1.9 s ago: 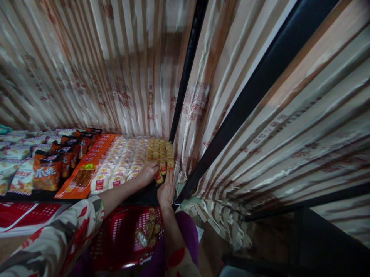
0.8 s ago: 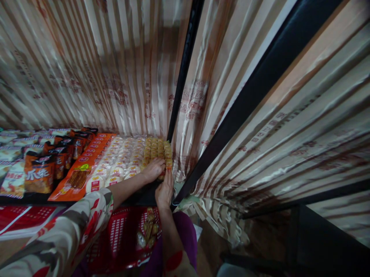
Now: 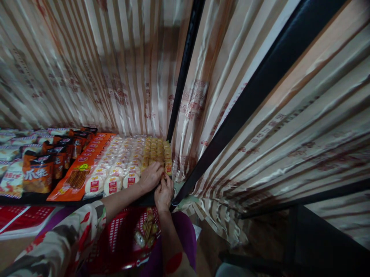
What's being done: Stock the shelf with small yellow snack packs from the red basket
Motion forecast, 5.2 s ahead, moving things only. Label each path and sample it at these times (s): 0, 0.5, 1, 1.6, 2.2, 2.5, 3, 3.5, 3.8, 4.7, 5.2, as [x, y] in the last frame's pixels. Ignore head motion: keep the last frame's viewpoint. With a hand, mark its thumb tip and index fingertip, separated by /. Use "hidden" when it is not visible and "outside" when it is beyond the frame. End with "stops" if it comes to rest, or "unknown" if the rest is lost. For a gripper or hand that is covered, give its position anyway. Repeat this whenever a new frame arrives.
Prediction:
small yellow snack pack: hidden [146, 175] [146, 175] [146, 175] [145, 176] [146, 176] [147, 176] [149, 174] [152, 173] stops
left hand: [163, 175]/[165, 174] [160, 183]/[162, 175] [159, 182]/[162, 175] [159, 182]/[162, 175] [142, 178]/[144, 169] [141, 172]/[142, 165] [141, 170]/[144, 172] [143, 170]/[146, 171] [144, 169]/[147, 170] [148, 170]/[151, 167] [151, 184]/[154, 181]
right hand: [162, 185]/[160, 175] [162, 184]/[161, 174] [162, 183]/[166, 170] stops

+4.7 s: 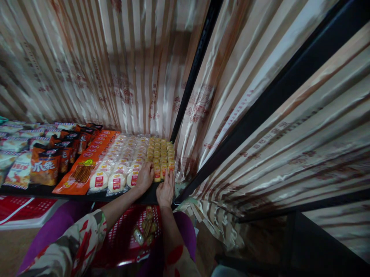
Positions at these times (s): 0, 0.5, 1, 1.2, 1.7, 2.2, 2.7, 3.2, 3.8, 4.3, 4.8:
left hand: [152, 169]/[155, 167] [154, 183]/[157, 180] [154, 180]/[157, 179] [154, 181]/[157, 179] [154, 182]/[158, 179] stops

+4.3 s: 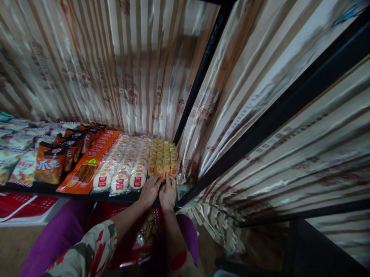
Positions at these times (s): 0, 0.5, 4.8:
left hand: [159, 185]/[163, 181] [159, 185]/[162, 181] [123, 236]/[123, 233]

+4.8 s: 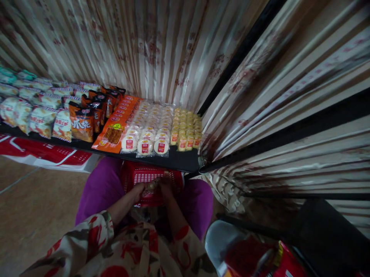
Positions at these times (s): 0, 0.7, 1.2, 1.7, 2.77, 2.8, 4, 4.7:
small yellow snack pack: [151, 186] [156, 183] [160, 180] [160, 184] [163, 178] [162, 179] [182, 164] [193, 148]
left hand: [148, 188]/[148, 186] [149, 184]/[151, 182] [154, 186]/[158, 183] [157, 189]/[160, 185] [158, 176]/[158, 177] [158, 176]/[158, 177] [181, 159]/[178, 158] [191, 148]/[191, 144]

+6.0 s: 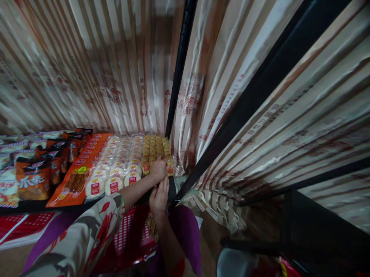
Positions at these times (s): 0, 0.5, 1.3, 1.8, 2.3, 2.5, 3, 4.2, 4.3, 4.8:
left hand: [169, 166]/[168, 163] [163, 167]/[166, 162] [159, 178]/[162, 177] [159, 177]/[163, 173] [159, 176]/[163, 172] [159, 177]/[163, 173] [171, 170]/[174, 166] [171, 165]/[172, 163] [171, 165]/[172, 163] [170, 162]/[174, 157]
right hand: [158, 186]/[161, 174] [161, 185]/[166, 171] [162, 184]/[166, 170] [162, 184]/[167, 170] [161, 184]/[165, 170] [161, 184]/[165, 170] [161, 183]/[165, 173] [175, 162]/[174, 157] [175, 161]/[174, 156] [172, 162]/[171, 157]

